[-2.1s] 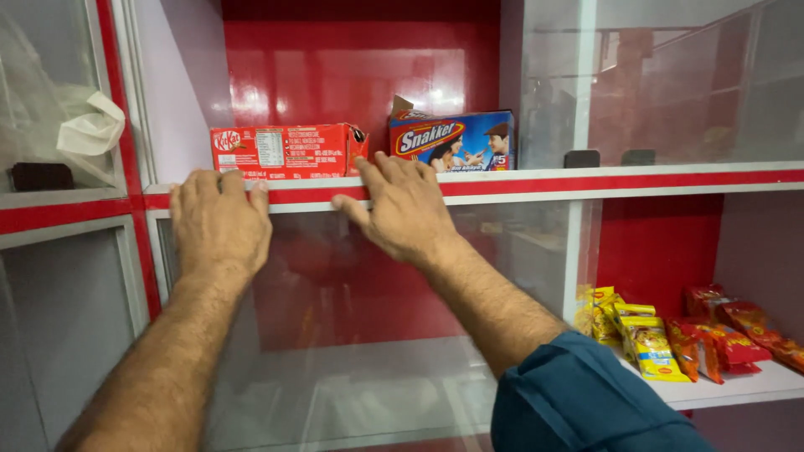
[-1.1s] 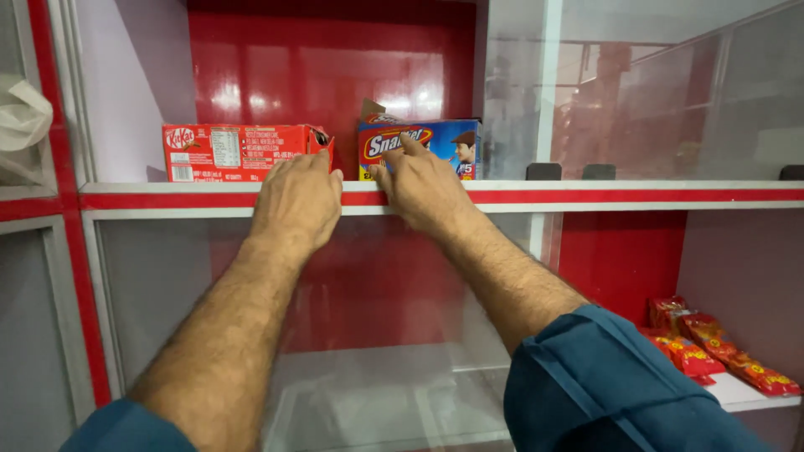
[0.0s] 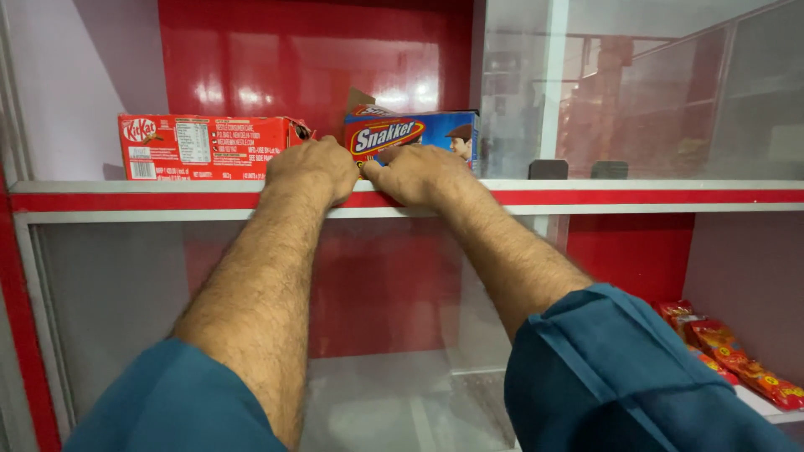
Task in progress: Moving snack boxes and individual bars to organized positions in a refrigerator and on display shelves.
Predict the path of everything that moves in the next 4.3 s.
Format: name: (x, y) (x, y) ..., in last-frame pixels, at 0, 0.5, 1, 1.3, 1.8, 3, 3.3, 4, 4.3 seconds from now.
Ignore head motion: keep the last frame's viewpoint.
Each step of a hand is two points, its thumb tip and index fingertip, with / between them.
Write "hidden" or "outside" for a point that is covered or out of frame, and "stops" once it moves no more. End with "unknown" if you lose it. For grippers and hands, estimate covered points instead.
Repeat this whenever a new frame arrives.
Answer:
blue Snakker cardboard box: (410, 142) (410, 142) (410, 142) (410, 142) (410, 142) (410, 142) (410, 142) (410, 142) (394, 157)
sliding glass cabinet door: (647, 88) (647, 88) (647, 88) (647, 88) (647, 88) (647, 88) (692, 34) (726, 48) (716, 58)
left hand: (337, 164)/(327, 164) (348, 164)/(328, 191) (339, 203)/(310, 161) (328, 223)/(303, 163) (327, 235)/(301, 168) (378, 191)/(342, 168) (379, 188)/(339, 166) (376, 187)/(330, 177) (370, 179)/(323, 177)
right hand: (370, 169)/(387, 169) (365, 169)/(391, 177) (352, 221)/(398, 154) (369, 244)/(405, 154) (380, 243)/(412, 158) (401, 172)/(405, 176) (393, 171)/(406, 174) (415, 169)/(448, 146) (401, 184)/(444, 149)

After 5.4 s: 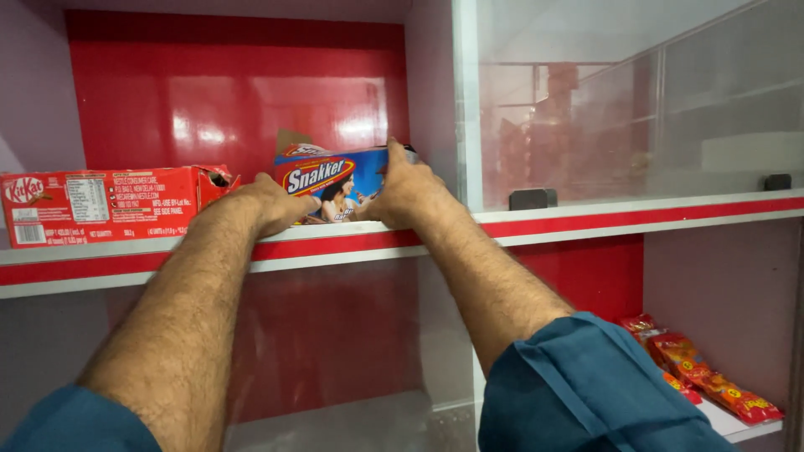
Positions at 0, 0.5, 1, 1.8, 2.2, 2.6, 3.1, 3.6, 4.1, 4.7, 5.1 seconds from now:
blue Snakker cardboard box: (343, 183) (343, 183) (333, 184) (324, 186) (318, 184) (300, 180) (301, 174) (287, 141) (341, 159) hidden hidden
left hand: (316, 200)/(264, 188) (326, 221)/(284, 186) (314, 234)/(310, 188) (340, 177)/(293, 143) (327, 175)/(263, 172) (289, 125)/(259, 173) (283, 120)/(257, 169) (232, 96)/(263, 111) (237, 101)/(265, 122) outside/(390, 443) outside
right hand: (353, 224)/(399, 137) (358, 225)/(390, 142) (358, 221)/(385, 144) (362, 203)/(376, 159) (336, 211)/(371, 203) (323, 210)/(356, 163) (308, 187)/(352, 141) (295, 160)/(348, 95) (396, 93)/(400, 112) outside/(530, 426) outside

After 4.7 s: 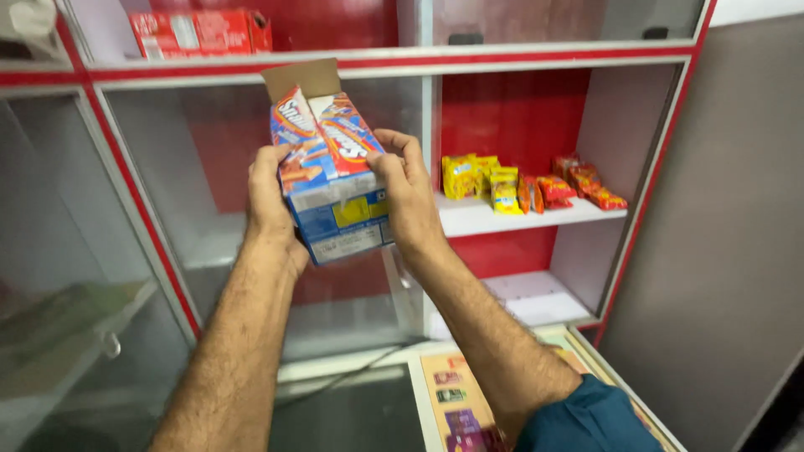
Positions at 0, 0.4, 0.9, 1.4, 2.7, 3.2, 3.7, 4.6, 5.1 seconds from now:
blue Snakker cardboard box: (332, 176) (335, 292) (333, 372) (314, 408) (347, 450) (346, 443) stops
left hand: (282, 143)/(321, 141) (290, 256)/(289, 256) (291, 347)/(258, 355) (282, 396)/(249, 407) (303, 449)/(288, 430) (315, 448)/(307, 403) (291, 431)/(279, 395) (320, 426)/(311, 417) (315, 423)/(304, 432)
right hand: (379, 157)/(372, 139) (390, 292)/(371, 263) (385, 361)/(360, 330) outside/(348, 364) outside/(347, 421) (355, 436)/(347, 412) (351, 441)/(346, 409) outside/(346, 408) outside/(343, 407)

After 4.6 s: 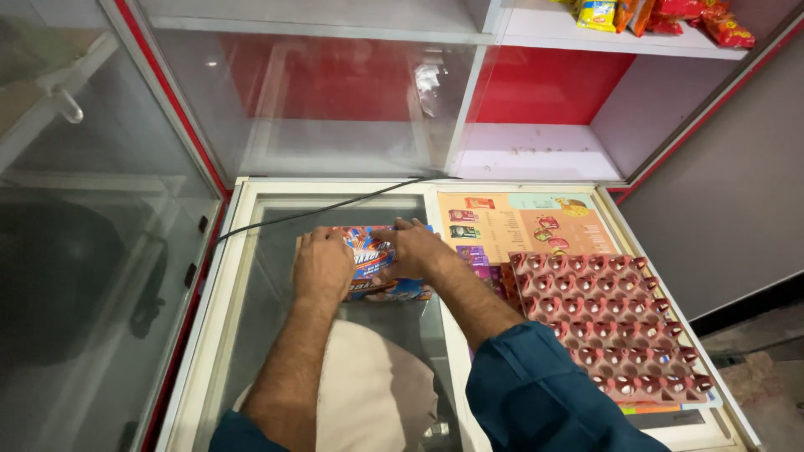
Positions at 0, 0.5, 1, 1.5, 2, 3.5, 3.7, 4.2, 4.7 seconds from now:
blue Snakker cardboard box: (372, 262) (373, 266) (386, 263) (391, 259) (386, 257) (386, 264) (381, 265) (379, 258) (381, 252)
left hand: (346, 244)/(336, 235) (343, 240)/(329, 247) (342, 235)/(329, 242) (345, 237)/(334, 248) (341, 243)/(335, 228) (340, 260)/(344, 229) (350, 256)/(339, 238) (350, 267)/(345, 229) (354, 274)/(361, 250)
right hand: (378, 288)/(373, 231) (376, 287)/(370, 230) (375, 290)/(368, 235) (377, 288)/(367, 233) (379, 283)/(379, 251) (393, 267)/(395, 238) (389, 260)/(395, 248) (386, 276)/(386, 220) (387, 274)/(376, 222)

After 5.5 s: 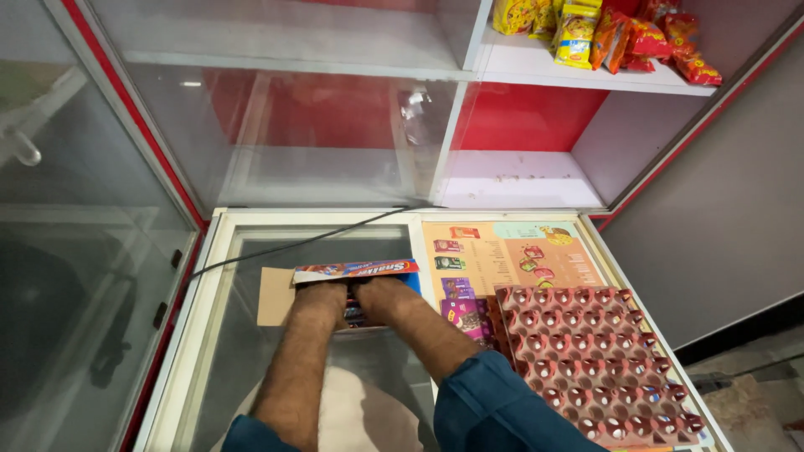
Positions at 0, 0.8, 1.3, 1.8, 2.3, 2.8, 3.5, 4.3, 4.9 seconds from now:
red-orange wrapped snack bar: hidden hidden hidden (339, 308) (329, 284) (317, 262) (275, 271) (284, 270) (290, 264)
left hand: (342, 332)/(342, 276) (342, 332)/(341, 299) (349, 331)/(342, 302) (342, 291)/(339, 288) (318, 253)/(334, 272) (327, 250)/(339, 253) (261, 245)/(288, 252) (270, 242)/(296, 242) (273, 252)/(290, 250)
right hand: (364, 317)/(360, 298) (357, 328)/(353, 303) (366, 325)/(354, 303) (351, 334)/(361, 313) (354, 302)/(353, 292) (338, 262)/(328, 267) (350, 331)/(345, 316) (359, 324)/(356, 308) (345, 301)/(350, 290)

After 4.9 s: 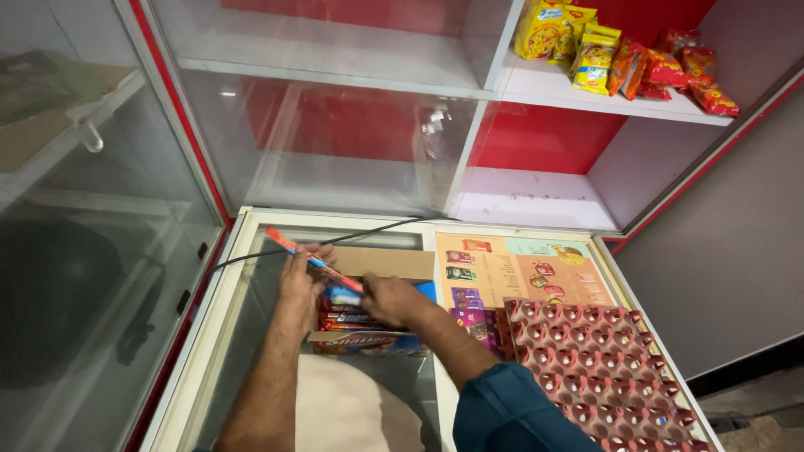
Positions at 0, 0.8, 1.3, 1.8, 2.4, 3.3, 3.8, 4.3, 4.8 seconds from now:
red-orange wrapped snack bar: (314, 261) (316, 272) (323, 281) (313, 277) (315, 278) (316, 277) (301, 273) (305, 276) (317, 280)
blue wrapped snack bar: (348, 296) (353, 256) (330, 265) (322, 266) (321, 263) (321, 262) (307, 263) (312, 264) (328, 274)
blue wrapped snack bar: hidden hidden hidden hidden hidden hidden (354, 292) (371, 267) (355, 269)
left hand: (299, 248)/(315, 248) (315, 257)/(324, 254) (333, 263)/(331, 256) (326, 263)/(320, 253) (326, 261)/(319, 249) (327, 261)/(320, 248) (307, 258)/(301, 253) (317, 264)/(308, 253) (332, 270)/(328, 260)
right hand: (363, 300)/(368, 290) (357, 262)/(359, 254) (346, 271)/(343, 265) (356, 303)/(350, 289) (364, 327)/(361, 311) (368, 327)/(361, 312) (365, 298)/(368, 293) (370, 267)/(364, 256) (354, 268)/(358, 266)

